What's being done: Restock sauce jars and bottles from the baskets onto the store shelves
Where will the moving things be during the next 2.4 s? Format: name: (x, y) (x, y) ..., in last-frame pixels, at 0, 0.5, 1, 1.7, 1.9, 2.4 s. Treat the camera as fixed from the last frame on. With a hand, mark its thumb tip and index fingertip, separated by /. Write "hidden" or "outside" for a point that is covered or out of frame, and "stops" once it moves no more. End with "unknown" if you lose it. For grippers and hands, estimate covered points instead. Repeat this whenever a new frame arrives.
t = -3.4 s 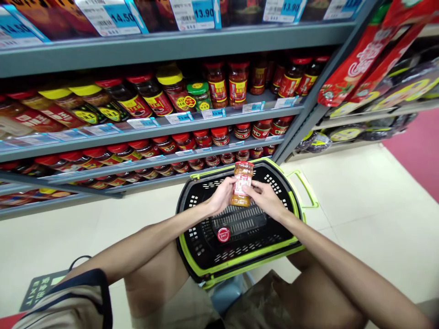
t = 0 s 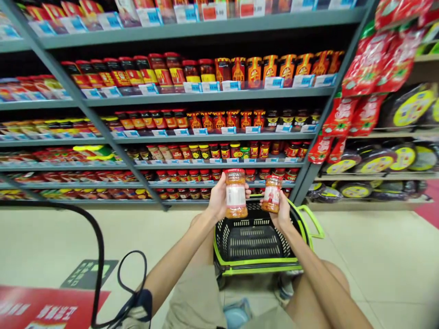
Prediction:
orange sauce jar with red lid: (272, 194) (271, 196) (275, 191) (280, 190) stops
orange sauce jar with red lid: (236, 194) (224, 209) (212, 199) (209, 196) (213, 199) (212, 195)
left hand: (225, 171)/(246, 179) (216, 193)/(229, 200) (212, 189)/(219, 195) (206, 187)/(216, 190) stops
right hand: (281, 189)/(268, 191) (276, 191)/(267, 192) (282, 188)/(272, 187) (289, 187)/(277, 185) stops

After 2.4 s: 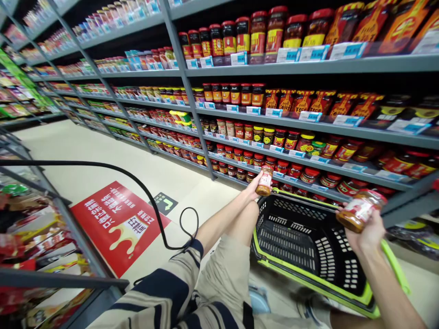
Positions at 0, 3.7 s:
orange sauce jar with red lid: (359, 210) (251, 219)
orange sauce jar with red lid: (265, 181) (248, 187)
left hand: (262, 172)/(271, 178) (251, 195)/(248, 184)
right hand: (376, 211)/(355, 199) (245, 215)/(251, 212)

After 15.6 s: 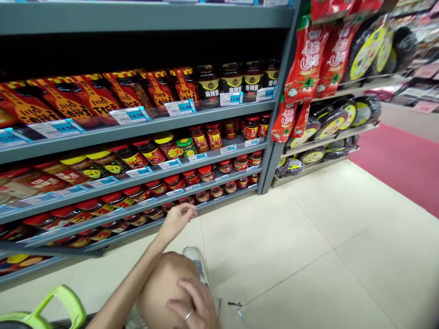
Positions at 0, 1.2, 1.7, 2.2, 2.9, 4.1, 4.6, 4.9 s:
black shopping basket with green trim: (38, 316) (38, 316) (38, 316) (38, 316) (38, 316) outside outside outside
left hand: (198, 205)/(196, 210) (204, 132)/(195, 125) (203, 133)/(195, 126) (194, 200)/(199, 195) (190, 230)/(192, 232) (84, 318)/(82, 312) outside/(80, 308) outside/(69, 312)
right hand: (179, 311)/(177, 291) (211, 144)/(219, 139) unknown

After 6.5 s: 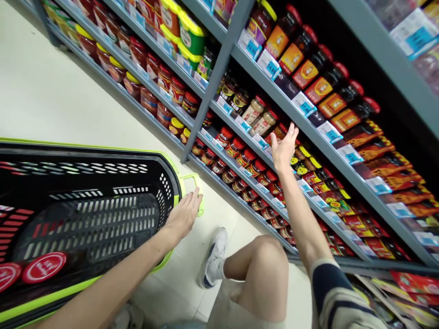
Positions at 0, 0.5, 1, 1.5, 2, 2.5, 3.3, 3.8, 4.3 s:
black shopping basket with green trim: (86, 228) (73, 229) (67, 232) (6, 247) stops
pale garlic paste jar with red lid: (264, 123) (264, 123) (263, 126) (263, 142) (193, 175) (191, 174) (197, 208) (183, 194) (167, 182)
pale garlic paste jar with red lid: (253, 111) (253, 111) (253, 111) (253, 111) (252, 114) (258, 118) (233, 168) (213, 189) (207, 185)
left hand: (191, 212)/(201, 196) (191, 213)/(201, 197) (190, 214)/(201, 197) (213, 209)/(211, 181) (203, 187)/(191, 180) (203, 184)/(191, 177) (200, 218)/(214, 204) (181, 193)/(207, 189) (154, 175)/(191, 174)
right hand: (275, 133)/(291, 123) (273, 128)/(286, 125) (263, 116)/(272, 118) (259, 144)/(278, 132) (245, 111)/(261, 101) (252, 116)/(266, 104) (216, 184)/(218, 156) (191, 162)/(188, 161) (252, 116)/(262, 111)

